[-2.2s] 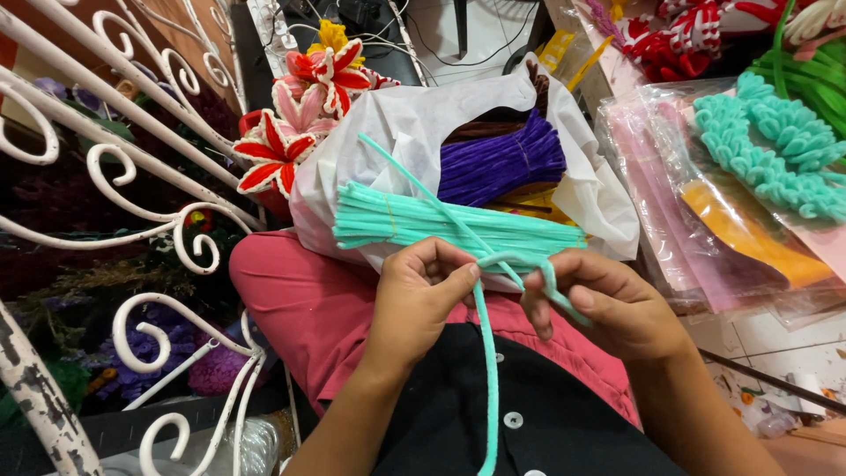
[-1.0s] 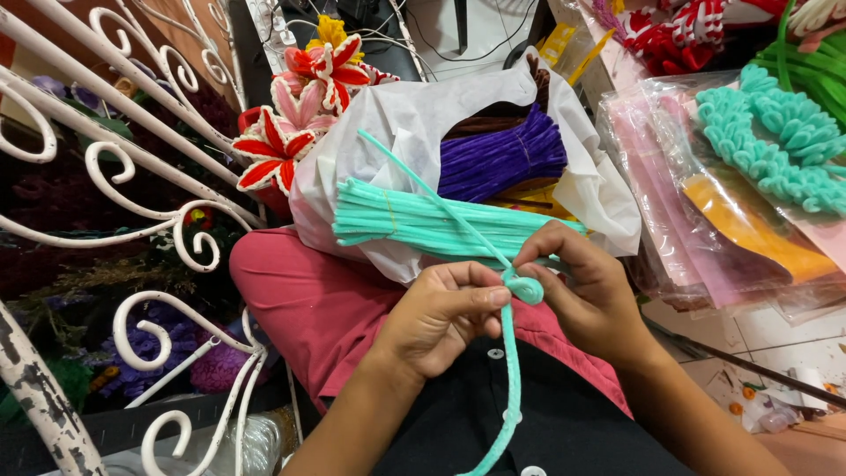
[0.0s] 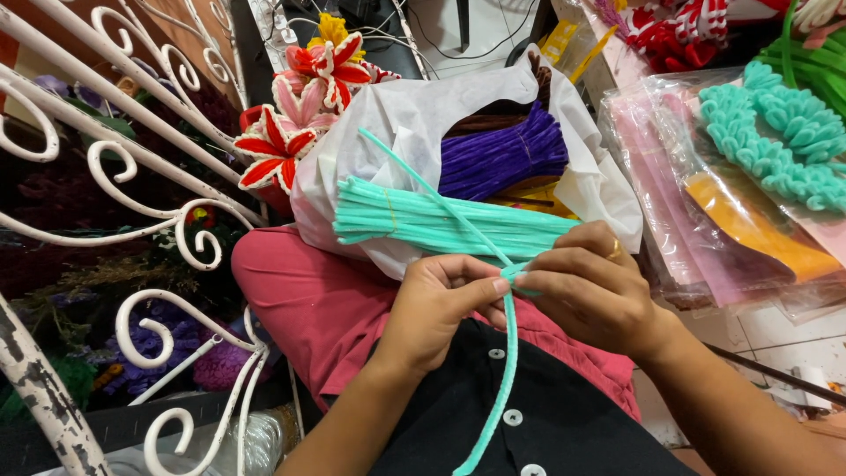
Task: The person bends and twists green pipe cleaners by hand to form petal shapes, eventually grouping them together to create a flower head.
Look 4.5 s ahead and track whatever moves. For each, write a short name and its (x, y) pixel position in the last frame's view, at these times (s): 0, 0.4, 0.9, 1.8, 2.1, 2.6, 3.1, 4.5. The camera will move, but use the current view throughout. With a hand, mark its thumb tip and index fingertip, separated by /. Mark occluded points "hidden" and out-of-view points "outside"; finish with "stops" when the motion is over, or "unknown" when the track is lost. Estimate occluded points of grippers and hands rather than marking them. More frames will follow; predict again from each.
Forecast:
mint green pipe cleaner with petal loops: (510, 278) (507, 276) (511, 274) (492, 261) (489, 253) (478, 251) (468, 246) (502, 269)
left hand: (506, 285)/(506, 278) (500, 282)/(503, 279) (508, 277)/(512, 274) (481, 262)/(483, 255) (481, 249)/(482, 245) (477, 242)/(479, 245) (468, 233)/(472, 236) (498, 255)/(497, 256)
right hand: (522, 283)/(521, 287) (518, 280)/(518, 283) (515, 270)/(511, 282) (509, 266)/(503, 276) (512, 259)/(508, 272) (524, 261)/(529, 244) (534, 272)/(524, 288) (523, 285)/(517, 268)

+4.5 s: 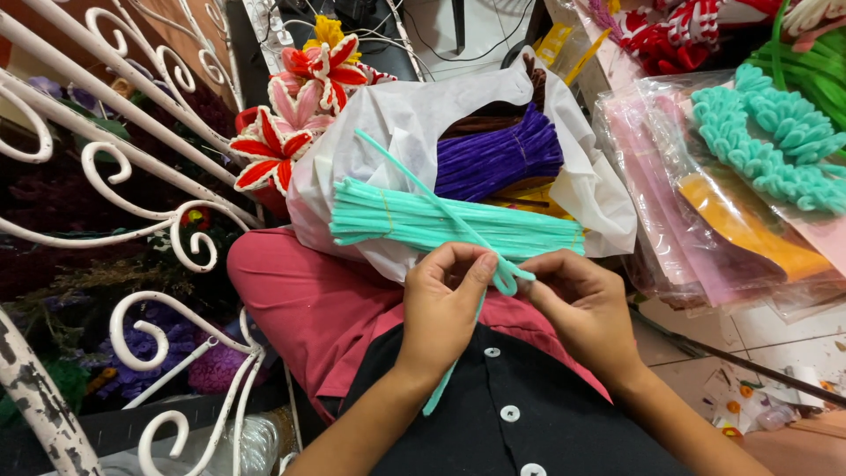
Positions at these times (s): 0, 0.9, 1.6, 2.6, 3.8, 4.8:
mint green pipe cleaner with petal loops: (501, 270) (504, 272) (507, 275) (506, 280) (510, 271) (477, 256)
left hand: (497, 255)/(496, 256) (502, 260)/(496, 262) (503, 267)/(497, 268) (506, 275)/(502, 269) (496, 262)/(494, 266) (467, 242)/(469, 247)
right hand: (522, 285)/(515, 268) (518, 284)/(518, 264) (521, 291)/(531, 251) (523, 273)/(514, 279) (513, 263)/(513, 275) (501, 269)/(493, 269)

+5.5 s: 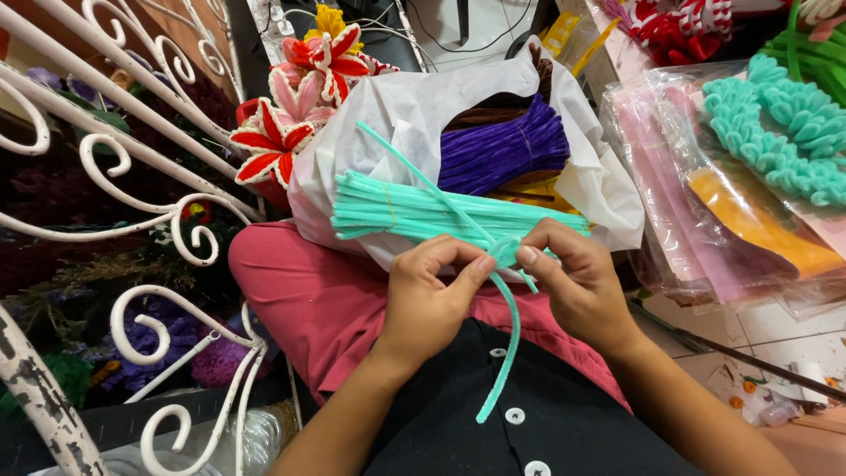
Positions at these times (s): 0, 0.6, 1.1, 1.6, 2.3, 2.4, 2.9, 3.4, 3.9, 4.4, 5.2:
mint green pipe cleaner with petal loops: (502, 258) (511, 262) (491, 247) (434, 208) (469, 224) (466, 224) (471, 224) (451, 215) (452, 216) (456, 221) (481, 229)
left hand: (492, 256)/(493, 267) (500, 268)/(498, 275) (494, 260)/(488, 266) (442, 216)/(443, 225) (471, 234)/(470, 240) (465, 231)/(466, 237) (472, 232)/(472, 238) (449, 219)/(453, 231) (453, 225)/(455, 236) (456, 230)/(460, 240) (485, 243)/(485, 252)
right hand: (522, 247)/(516, 267) (513, 229)/(511, 244) (501, 240)/(500, 244) (490, 274)/(481, 283) (517, 234)/(522, 222) (522, 243)/(522, 236) (520, 242)/(519, 238) (514, 251)/(514, 223) (519, 237)/(512, 220) (524, 239)/(524, 243) (528, 213)/(534, 200)

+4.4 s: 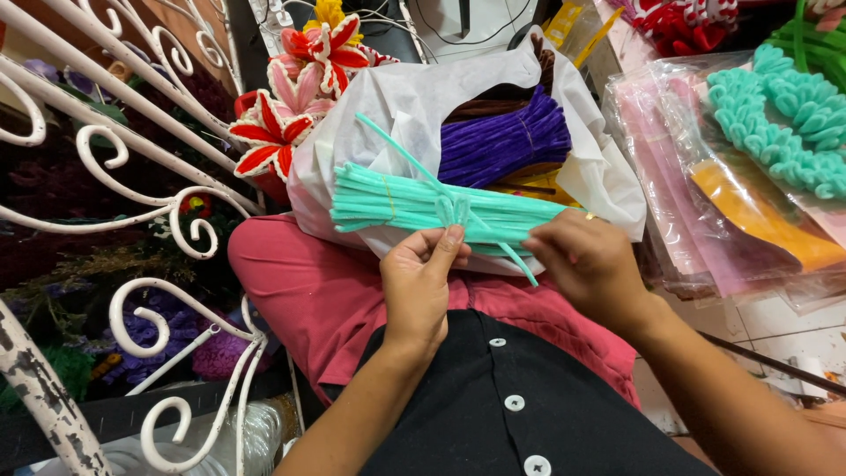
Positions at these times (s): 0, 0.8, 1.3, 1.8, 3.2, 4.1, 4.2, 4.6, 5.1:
mint green pipe cleaner with petal loops: (457, 217) (483, 226) (494, 237) (499, 247) (508, 251) (505, 253) (509, 254) (512, 253) (525, 251)
left hand: (458, 227)/(462, 236) (487, 240)/(487, 248) (488, 242)/(490, 248) (495, 254)/(501, 257) (509, 253)/(501, 270) (501, 259)/(499, 273) (504, 261)/(501, 276) (517, 265)/(510, 280) (521, 263)/(519, 265)
right hand: (527, 235)/(526, 240) (531, 209)/(537, 196) (510, 253)/(508, 239) (515, 256)/(545, 244) (531, 238)/(527, 239) (516, 261)/(519, 267) (519, 265)/(523, 271) (520, 267)/(532, 267) (532, 260)/(544, 271)

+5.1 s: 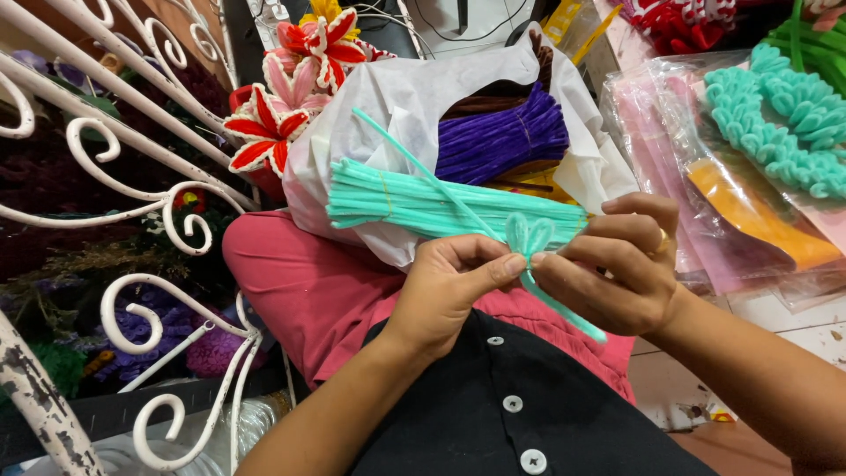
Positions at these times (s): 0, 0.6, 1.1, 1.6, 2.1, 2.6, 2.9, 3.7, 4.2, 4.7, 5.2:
mint green pipe cleaner with petal loops: (527, 246) (511, 238) (507, 237) (489, 233) (504, 259) (504, 244) (486, 225) (495, 236) (510, 245) (497, 241) (500, 243)
left hand: (523, 258)/(520, 260) (508, 245)/(502, 250) (506, 246)/(502, 251) (496, 240)/(487, 259) (518, 276)/(501, 295) (514, 260)/(512, 260) (489, 236)/(492, 237) (494, 249)/(489, 258) (502, 255)/(497, 264) (494, 250)/(489, 267) (491, 255)/(494, 254)
right hand: (535, 255)/(547, 266) (523, 250)/(515, 240) (511, 247)/(517, 252) (517, 243)/(516, 234) (522, 239)/(523, 248) (523, 240)/(519, 242) (498, 275)/(499, 282) (543, 235)/(539, 229) (527, 215)/(533, 209) (519, 253)/(524, 263) (521, 255)/(528, 250)

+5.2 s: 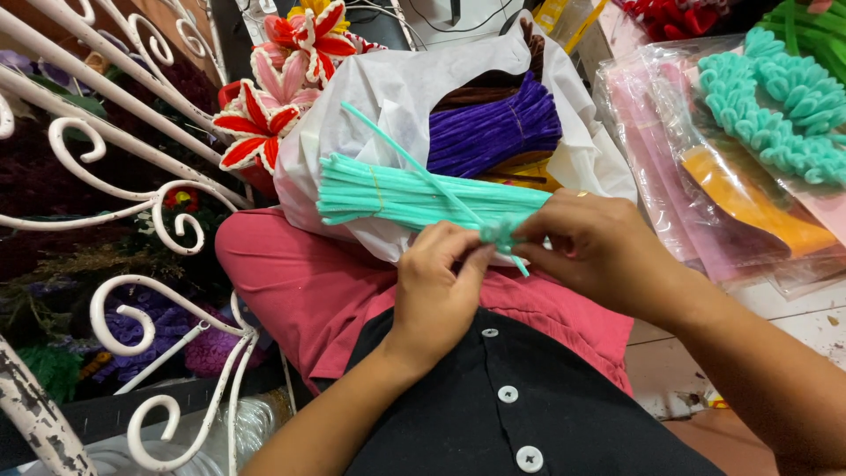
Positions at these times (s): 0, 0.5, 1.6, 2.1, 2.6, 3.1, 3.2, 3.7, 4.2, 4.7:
mint green pipe cleaner with petal loops: (498, 235) (498, 223) (495, 235) (497, 235) (500, 224) (489, 216) (484, 218) (485, 225) (486, 235) (496, 230)
left hand: (489, 248)/(493, 247) (493, 238)/(493, 249) (494, 250)/(493, 260) (503, 248)/(501, 245) (506, 241)/(504, 247) (492, 234)/(491, 238) (486, 230)/(488, 232) (497, 244)/(489, 251) (504, 258)/(492, 268) (492, 247)/(480, 247)
right hand: (520, 247)/(527, 242) (529, 223)/(525, 231) (512, 245)/(526, 208) (524, 246)/(520, 256) (510, 244)/(517, 248) (506, 237)/(512, 242) (499, 242)/(508, 224) (507, 238)/(513, 250) (515, 255)/(521, 265) (506, 231)/(520, 241)

